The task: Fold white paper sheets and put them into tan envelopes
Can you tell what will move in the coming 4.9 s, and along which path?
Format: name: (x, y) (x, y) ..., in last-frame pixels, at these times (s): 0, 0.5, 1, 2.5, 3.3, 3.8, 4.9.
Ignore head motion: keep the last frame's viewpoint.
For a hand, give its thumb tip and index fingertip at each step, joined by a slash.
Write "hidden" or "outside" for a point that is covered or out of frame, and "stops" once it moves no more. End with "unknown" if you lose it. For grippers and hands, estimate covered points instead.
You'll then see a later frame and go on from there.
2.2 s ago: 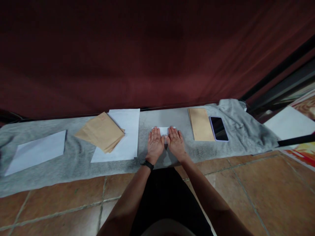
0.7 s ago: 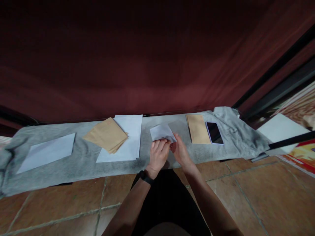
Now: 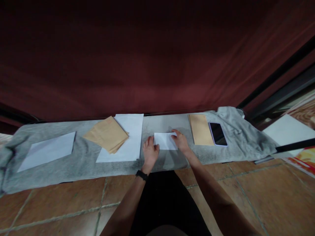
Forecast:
left hand: (157, 145)/(154, 137) (165, 149)/(165, 139) (165, 150)/(162, 141) (168, 146)/(167, 136) (164, 144)/(159, 135) (161, 143)/(156, 135) (160, 148)/(157, 139)
right hand: (172, 136)/(170, 131) (168, 141)/(165, 135) (168, 149)/(172, 139) (168, 141)/(168, 134) (171, 140)/(174, 132) (174, 140)/(177, 132) (173, 147)/(176, 138)

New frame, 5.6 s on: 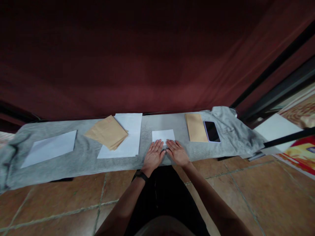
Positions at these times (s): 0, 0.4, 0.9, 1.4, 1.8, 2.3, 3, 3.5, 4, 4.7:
left hand: (165, 152)/(164, 143) (164, 152)/(161, 142) (165, 152)/(164, 143) (164, 151)/(163, 142) (163, 149)/(162, 142) (163, 141)/(162, 133) (158, 140)/(154, 133) (170, 143)/(167, 136) (162, 147)/(157, 138) (161, 148)/(158, 140)
right hand: (167, 151)/(166, 143) (170, 149)/(172, 140) (169, 148)/(172, 140) (169, 148)/(172, 140) (168, 145)/(168, 138) (165, 138)/(166, 132) (168, 138)/(172, 131) (169, 139)/(172, 131) (169, 139)/(172, 131) (169, 151)/(171, 142)

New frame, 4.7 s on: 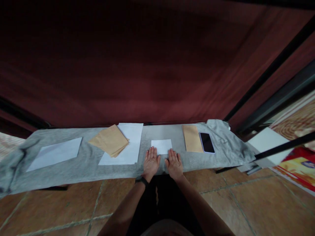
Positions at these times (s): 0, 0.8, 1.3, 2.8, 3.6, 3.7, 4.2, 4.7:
tan envelope: (113, 140) (113, 140) (113, 140) (113, 140) (113, 139) (113, 140) (132, 149) (142, 161)
left hand: (160, 157)/(157, 149) (167, 150)/(164, 142) (161, 150)/(157, 143) (161, 157)/(161, 159) (117, 154)/(120, 150) (116, 153)/(119, 151) (142, 163)/(144, 161) (152, 174)/(151, 154)
right hand: (167, 159)/(169, 151) (168, 159)/(169, 151) (171, 155)/(172, 149) (164, 157)/(163, 150) stops

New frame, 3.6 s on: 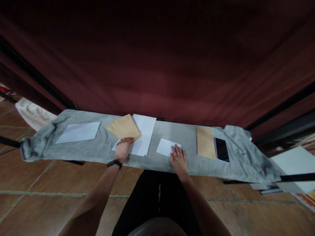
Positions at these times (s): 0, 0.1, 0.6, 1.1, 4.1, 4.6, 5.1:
tan envelope: (127, 128) (126, 129) (144, 141) (151, 155) (167, 166) (165, 162) (150, 154)
left hand: (129, 143)/(132, 140) (128, 142)/(131, 140) (152, 156)/(154, 155) (159, 169)/(161, 150) (162, 171)/(175, 162) (160, 168)/(171, 156) (151, 161)/(152, 145)

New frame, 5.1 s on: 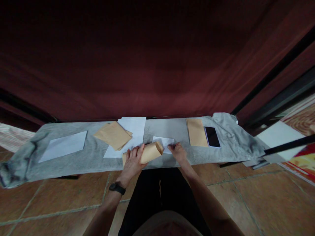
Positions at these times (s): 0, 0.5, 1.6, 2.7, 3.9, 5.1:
folded white paper sheet: (164, 144) (164, 144) (163, 145) (171, 143) (171, 154) (174, 155)
tan envelope: (143, 154) (143, 154) (142, 155) (142, 157) (148, 159) (156, 162)
left hand: (145, 161)/(144, 145) (145, 161)/(142, 146) (146, 162)/(142, 146) (146, 164)/(141, 147) (153, 169)/(150, 149) (157, 171)/(158, 153)
right hand: (170, 147)/(176, 146) (169, 148)/(175, 146) (169, 149)/(173, 146) (177, 145)/(178, 146) (176, 154)/(177, 158) (173, 160)/(173, 163)

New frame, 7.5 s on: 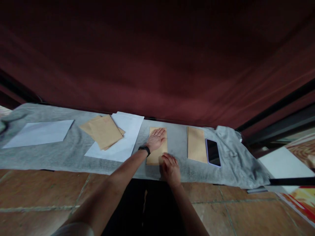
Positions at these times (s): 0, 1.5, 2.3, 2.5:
left hand: (165, 139)/(166, 132) (165, 176)/(167, 161) (162, 182)/(166, 165) (162, 182)/(166, 164)
right hand: (165, 163)/(161, 157) (168, 162)/(165, 160) (160, 146)/(158, 138) (159, 142)/(160, 134)

